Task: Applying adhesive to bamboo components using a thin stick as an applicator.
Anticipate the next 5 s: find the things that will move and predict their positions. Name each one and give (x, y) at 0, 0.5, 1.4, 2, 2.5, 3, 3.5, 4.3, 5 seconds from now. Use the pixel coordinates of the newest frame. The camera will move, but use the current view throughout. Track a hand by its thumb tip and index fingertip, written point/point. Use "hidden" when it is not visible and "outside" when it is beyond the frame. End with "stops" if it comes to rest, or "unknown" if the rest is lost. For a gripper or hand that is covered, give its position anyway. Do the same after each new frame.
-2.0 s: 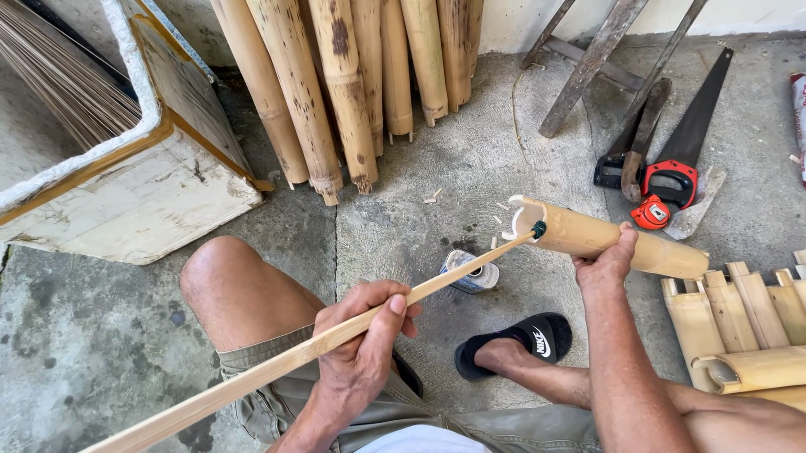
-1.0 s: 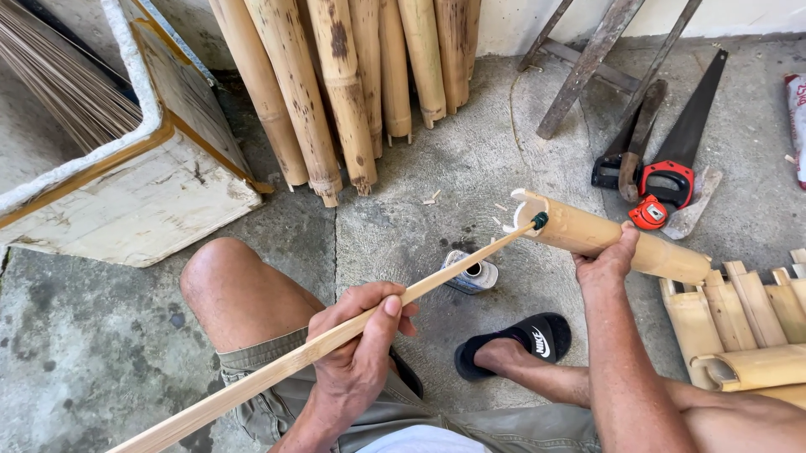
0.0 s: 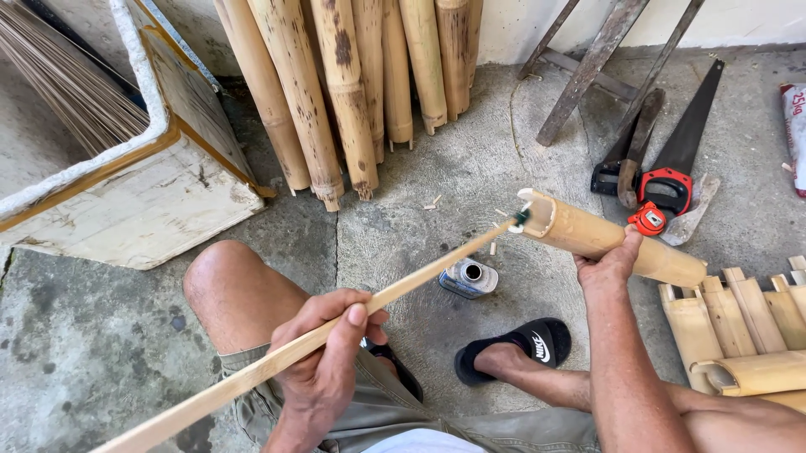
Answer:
long thin bamboo stick with green tip: (302, 346) (281, 327) (277, 292) (307, 269) (295, 273) (288, 278) (274, 270) (332, 255) (394, 239)
short notched bamboo tube: (609, 242) (607, 234) (597, 225) (596, 228) (592, 228) (589, 230) (593, 225) (605, 234) (599, 243)
left hand: (358, 307)/(370, 296) (330, 301)/(341, 290) (334, 264)/(346, 253) (361, 243)/(374, 232) (354, 244)/(366, 234) (348, 246)/(359, 236) (333, 242)/(343, 233) (411, 255)/(416, 258) (447, 251)/(449, 256)
right hand: (639, 225)/(611, 224) (641, 222)/(611, 213) (629, 223)/(597, 214) (628, 223)/(595, 213) (625, 222)/(593, 212) (622, 223)/(589, 213) (620, 223)/(592, 213) (635, 217)/(607, 217) (624, 224)/(598, 227)

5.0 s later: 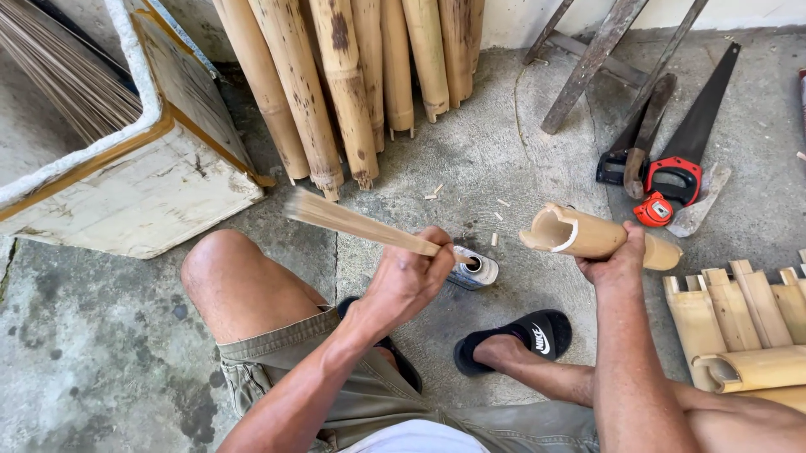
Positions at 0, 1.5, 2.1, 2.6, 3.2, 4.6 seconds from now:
long thin bamboo stick with green tip: (393, 238) (252, 285) (313, 296) (344, 320) (326, 350) (263, 303)
left hand: (446, 250)/(449, 256) (313, 257)/(324, 251) (383, 257)/(396, 250) (408, 280)/(417, 273) (394, 309)/(403, 301) (323, 274)/(334, 265)
right hand: (631, 222)/(604, 223) (614, 227)/(589, 236) (614, 226)/(587, 237) (617, 226)/(590, 235) (622, 226)/(595, 240) (633, 225)/(602, 235)

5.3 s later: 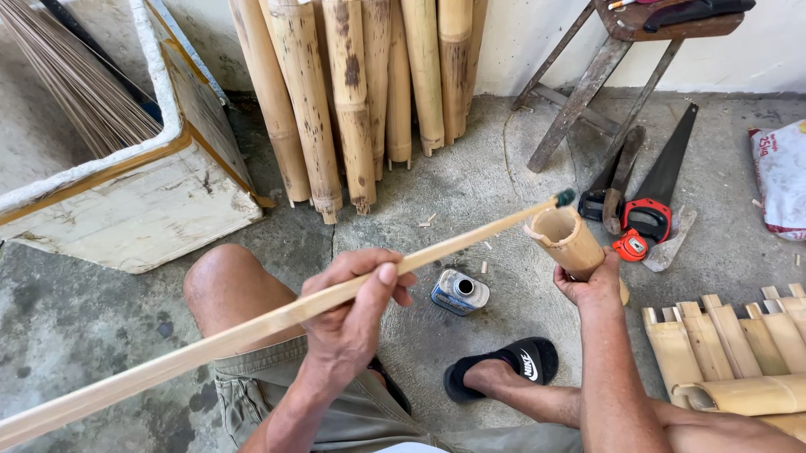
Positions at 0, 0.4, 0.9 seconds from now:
long thin bamboo stick with green tip: (320, 302) (295, 263) (285, 241)
short notched bamboo tube: (578, 250) (575, 250) (619, 237)
left hand: (390, 268)/(401, 261) (358, 237)/(369, 231) (329, 221)/(336, 214)
right hand: (611, 249)/(582, 252) (609, 247)/(581, 249) (668, 220)/(636, 217)

